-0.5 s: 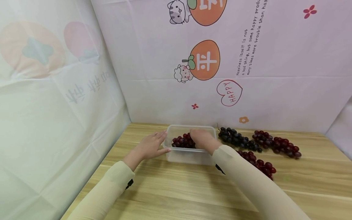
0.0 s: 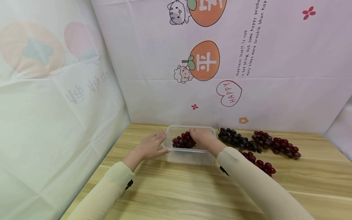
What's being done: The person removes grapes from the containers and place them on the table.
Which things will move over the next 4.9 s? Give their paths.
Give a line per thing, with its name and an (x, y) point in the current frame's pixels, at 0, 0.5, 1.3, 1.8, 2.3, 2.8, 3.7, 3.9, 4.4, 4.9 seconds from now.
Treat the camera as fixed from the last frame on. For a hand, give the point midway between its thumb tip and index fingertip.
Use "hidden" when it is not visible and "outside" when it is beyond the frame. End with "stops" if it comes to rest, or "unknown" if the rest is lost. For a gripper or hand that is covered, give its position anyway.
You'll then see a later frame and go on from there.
bunch of red grapes: (189, 140) (191, 138) (192, 135) (193, 132) (193, 130) (194, 125) (202, 118) (205, 116) (217, 112) (232, 110)
right hand: (197, 139) (197, 134) (194, 128) (194, 126) (195, 122) (197, 117) (207, 108) (210, 107) (223, 102) (242, 100)

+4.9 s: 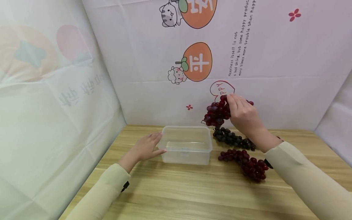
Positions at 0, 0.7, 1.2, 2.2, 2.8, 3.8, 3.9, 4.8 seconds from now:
bunch of red grapes: (225, 109) (251, 110) (269, 115) (296, 130) (297, 140) (294, 154) (294, 155) (299, 164)
right hand: (235, 99) (265, 101) (284, 107) (309, 119) (309, 131) (304, 146) (306, 147) (313, 158)

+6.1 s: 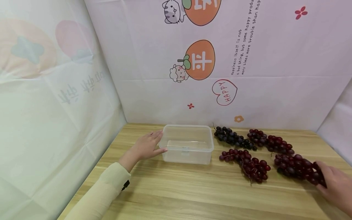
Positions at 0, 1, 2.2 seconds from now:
bunch of red grapes: (306, 170) (311, 171) (313, 173)

